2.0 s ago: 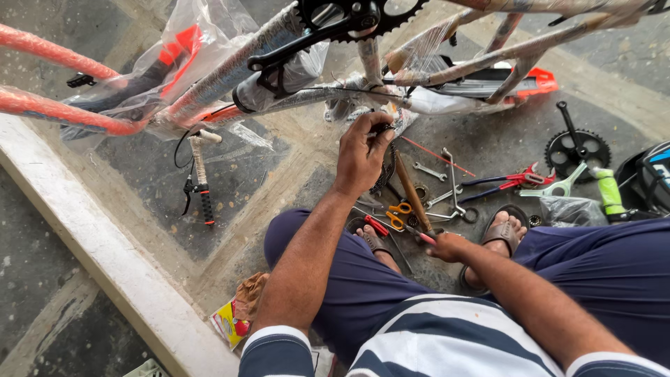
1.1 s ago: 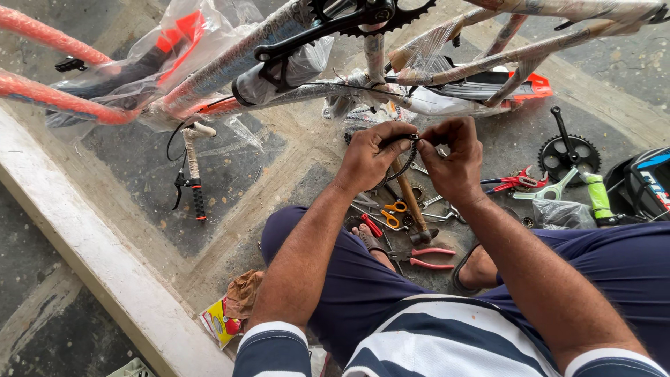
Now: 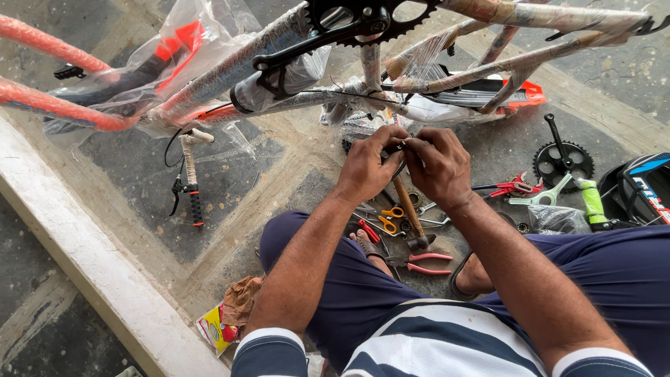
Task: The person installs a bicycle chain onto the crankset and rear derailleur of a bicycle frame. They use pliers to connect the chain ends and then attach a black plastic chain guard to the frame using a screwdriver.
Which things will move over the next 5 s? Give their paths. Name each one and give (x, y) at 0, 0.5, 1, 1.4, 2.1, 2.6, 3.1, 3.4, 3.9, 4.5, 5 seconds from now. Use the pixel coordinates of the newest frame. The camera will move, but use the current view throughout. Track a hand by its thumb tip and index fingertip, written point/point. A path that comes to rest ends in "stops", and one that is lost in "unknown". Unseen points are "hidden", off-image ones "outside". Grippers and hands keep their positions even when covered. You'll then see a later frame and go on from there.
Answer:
black bicycle chain: (402, 163) (405, 164) (400, 153) (401, 210) (401, 210) (401, 210) (386, 198) (411, 142) (459, 82) (440, 139) (515, 34)
small chain master link: (403, 143) (409, 141) (413, 141) (414, 157) (380, 127) (372, 121) hidden hidden hidden hidden hidden
left hand: (403, 152)/(405, 135) (404, 146)/(407, 135) (407, 149)/(410, 142) (414, 163)/(402, 142) (378, 131)/(377, 125) (373, 127)/(369, 122) (362, 128)/(361, 123) (294, 120)/(293, 125) (446, 98)/(443, 86) (467, 64)/(468, 65) (474, 65)/(464, 63)
right hand: (407, 149)/(410, 141) (419, 140)/(420, 137) (423, 142)/(422, 140) (421, 139)/(424, 135) (461, 174)/(463, 173) (452, 178)/(457, 168) (413, 205)/(415, 203) (444, 123)/(446, 122) (451, 85)/(453, 75) (473, 40)/(462, 46) outside

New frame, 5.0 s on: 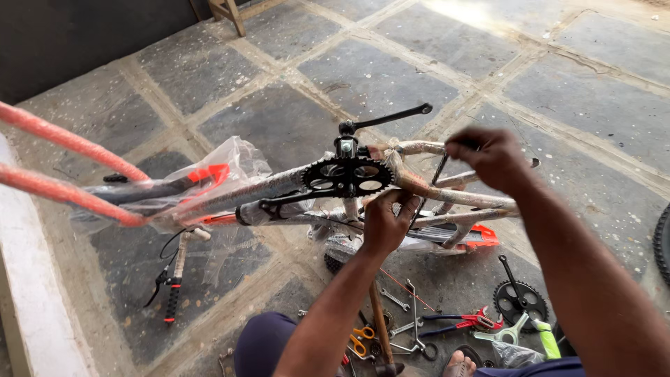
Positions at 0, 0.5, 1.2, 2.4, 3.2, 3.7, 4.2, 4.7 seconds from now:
black bicycle chain: (431, 183) (400, 242) (363, 277) (363, 259) (359, 270) (395, 229) (401, 231) (397, 225)
left hand: (415, 197)/(410, 194) (395, 175)/(390, 167) (349, 178)/(348, 172) (323, 156)/(320, 148) (314, 152)/(307, 140) (309, 210)/(313, 196) (316, 245)/(322, 237) (292, 226)/(293, 219)
right hand: (449, 148)/(445, 145) (396, 177)/(399, 161) (399, 179)/(398, 166) (377, 164)/(376, 154) (365, 175)/(378, 146) (317, 236)/(315, 227) (318, 231)/(318, 232) (327, 243)/(328, 233)

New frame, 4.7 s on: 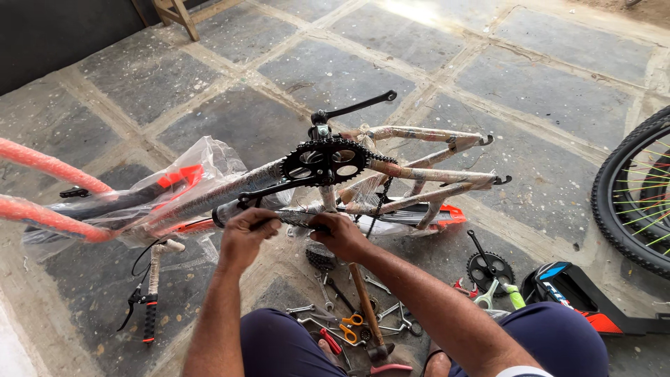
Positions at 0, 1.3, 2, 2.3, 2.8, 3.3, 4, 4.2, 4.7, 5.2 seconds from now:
black bicycle chain: (377, 209) (323, 198) (330, 203) (328, 201) (328, 200) (324, 200) (324, 202) (324, 201) (323, 200) (380, 168)
left hand: (275, 224)/(275, 216) (280, 174)/(278, 166) (282, 164)/(282, 158) (276, 164)/(274, 158) (305, 154)/(303, 149) (317, 155)/(318, 145) (295, 157)/(294, 153) (304, 161)/(304, 150) (307, 158)/(306, 146) (309, 155)/(310, 140)
right hand: (311, 236)/(310, 227) (339, 217)/(340, 213) (338, 213)/(335, 208) (336, 209)/(334, 205) (331, 207)/(330, 203) (331, 210)/(331, 204) (333, 211)/(332, 207) (333, 212)/(332, 207) (334, 212)/(332, 207) (327, 217)/(326, 211)

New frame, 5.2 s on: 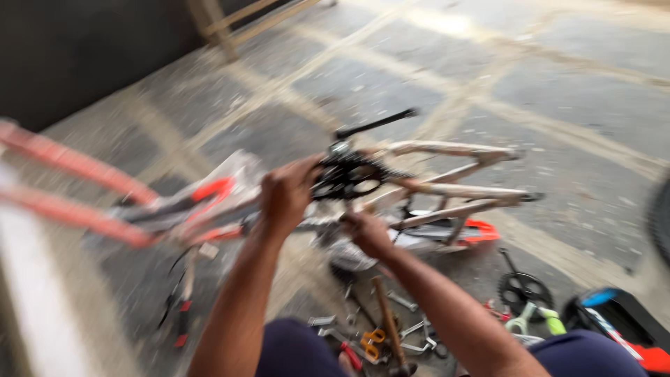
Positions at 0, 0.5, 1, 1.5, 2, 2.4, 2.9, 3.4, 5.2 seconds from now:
black bicycle chain: (393, 178) (350, 249) (449, 179) (415, 196) (407, 215) (376, 218) (367, 218) (369, 219) (409, 199)
left hand: (320, 168)/(320, 154) (308, 165)/(308, 158) (292, 175)/(294, 167) (299, 166)/(301, 163) (309, 185)/(296, 161) (314, 192)/(290, 154) (301, 217)/(283, 217) (300, 208)/(298, 203) (290, 177)/(288, 160)
right hand: (343, 227)/(342, 221) (370, 175)/(373, 165) (537, 173)/(534, 167) (532, 166)/(527, 168) (507, 174)/(507, 173) (493, 178)/(495, 177) stops

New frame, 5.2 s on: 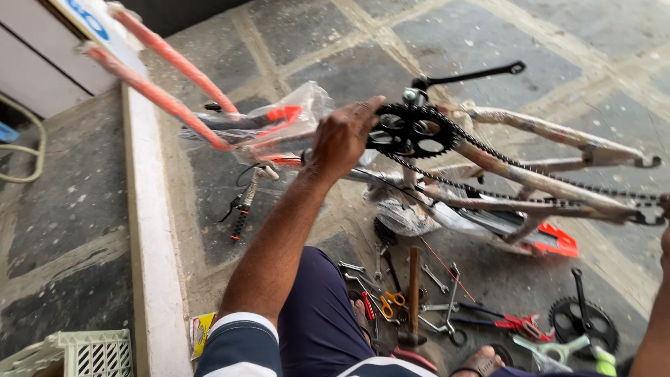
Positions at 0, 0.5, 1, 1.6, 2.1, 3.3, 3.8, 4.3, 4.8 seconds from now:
black bicycle chain: (502, 178) (506, 142) (497, 129) (500, 127) (502, 126) (506, 165) (420, 183) (412, 176) (409, 202)
left hand: (380, 118)/(383, 99) (359, 97)/(365, 87) (367, 90)/(367, 80) (365, 93)/(362, 86) (364, 92)/(361, 86) (379, 112)/(376, 90) (329, 116)/(332, 111) (283, 127)/(281, 126) (315, 183)/(319, 176)

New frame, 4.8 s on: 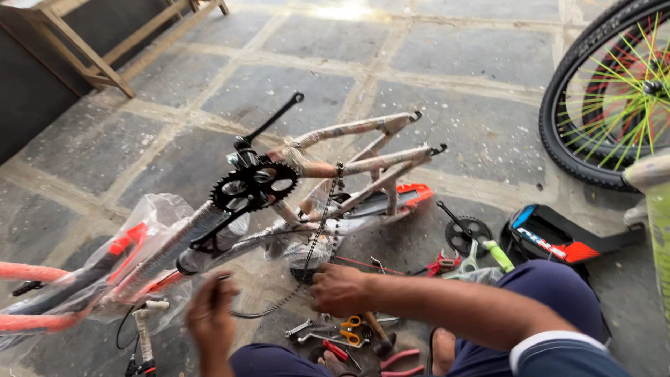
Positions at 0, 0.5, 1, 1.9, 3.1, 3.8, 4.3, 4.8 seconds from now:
black bicycle chain: (317, 239) (336, 236) (328, 224) (325, 227) (344, 216) (343, 230) (344, 229) (334, 219)
left hand: (224, 285)/(224, 276) (281, 276)/(280, 268) (281, 272)/(279, 266) (279, 266)/(277, 261) (308, 271)/(307, 263) (303, 286)/(308, 280) (296, 288)/(294, 280) (277, 282)/(274, 276)
right hand: (325, 308)/(329, 304) (328, 285)/(337, 281) (336, 284)/(335, 282) (406, 276)/(408, 273) (344, 260)/(341, 256) (311, 288)/(309, 282) (321, 276)/(317, 268) (352, 195)/(358, 182)

